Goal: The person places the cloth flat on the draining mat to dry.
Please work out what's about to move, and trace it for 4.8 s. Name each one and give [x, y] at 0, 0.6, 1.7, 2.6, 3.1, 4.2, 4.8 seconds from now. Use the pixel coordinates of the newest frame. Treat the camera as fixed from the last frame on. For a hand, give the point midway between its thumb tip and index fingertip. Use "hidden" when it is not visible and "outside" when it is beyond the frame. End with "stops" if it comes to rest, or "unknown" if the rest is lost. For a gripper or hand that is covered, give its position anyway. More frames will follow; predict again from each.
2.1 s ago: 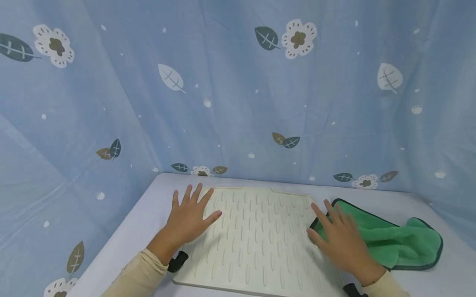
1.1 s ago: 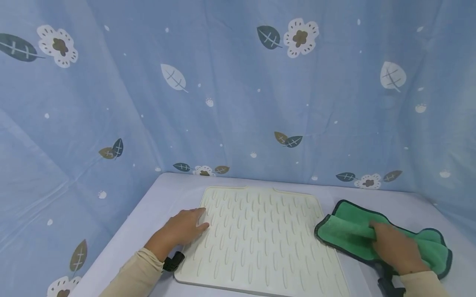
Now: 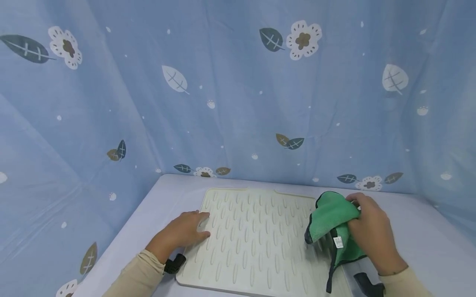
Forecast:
green cloth with dark trim: [336, 227] [315, 214] [264, 218] [261, 225] [266, 221] stops
left hand: [206, 227] [206, 228] [206, 227] [205, 227] [224, 234] [219, 231] [217, 225]
right hand: [354, 209] [334, 198] [274, 199] [267, 222] [272, 259] [301, 249] [315, 240]

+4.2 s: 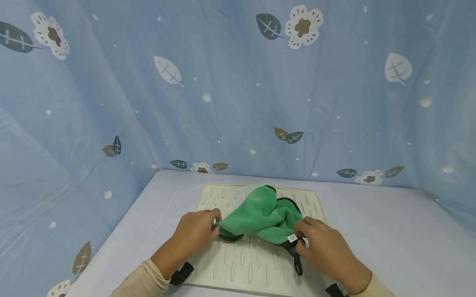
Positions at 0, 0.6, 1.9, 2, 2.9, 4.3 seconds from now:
green cloth with dark trim: [263, 218] [261, 216] [264, 218] [264, 218] [255, 228] [251, 236]
left hand: [216, 227] [215, 221] [221, 221] [222, 219] [209, 219] [201, 239]
right hand: [301, 245] [314, 236] [314, 244] [315, 243] [300, 263] [295, 280]

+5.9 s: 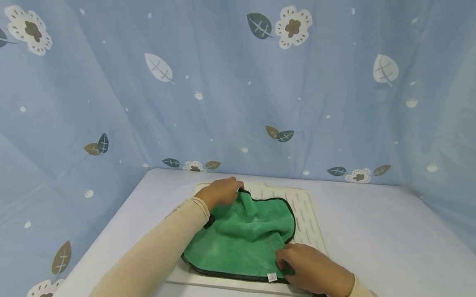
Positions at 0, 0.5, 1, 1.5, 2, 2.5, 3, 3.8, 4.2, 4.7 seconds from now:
left hand: [240, 194] [236, 190] [240, 197] [234, 193] [234, 202] [228, 185] [215, 184] [211, 188] [222, 197] [230, 225]

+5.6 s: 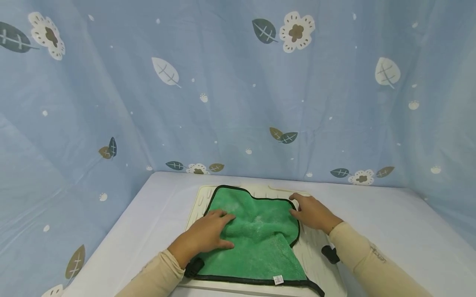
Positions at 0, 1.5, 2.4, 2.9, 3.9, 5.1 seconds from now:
right hand: [289, 208] [300, 208] [292, 217] [287, 243] [286, 254] [300, 266]

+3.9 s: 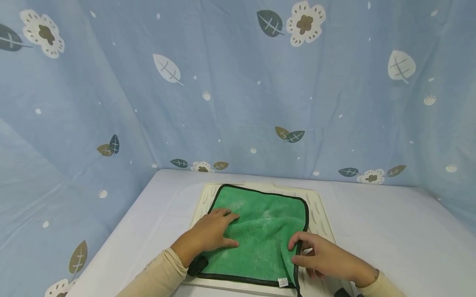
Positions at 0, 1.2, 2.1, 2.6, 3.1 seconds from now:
left hand: [237, 233] [236, 235] [222, 195] stops
right hand: [291, 258] [305, 270] [303, 208] [302, 211] [304, 200]

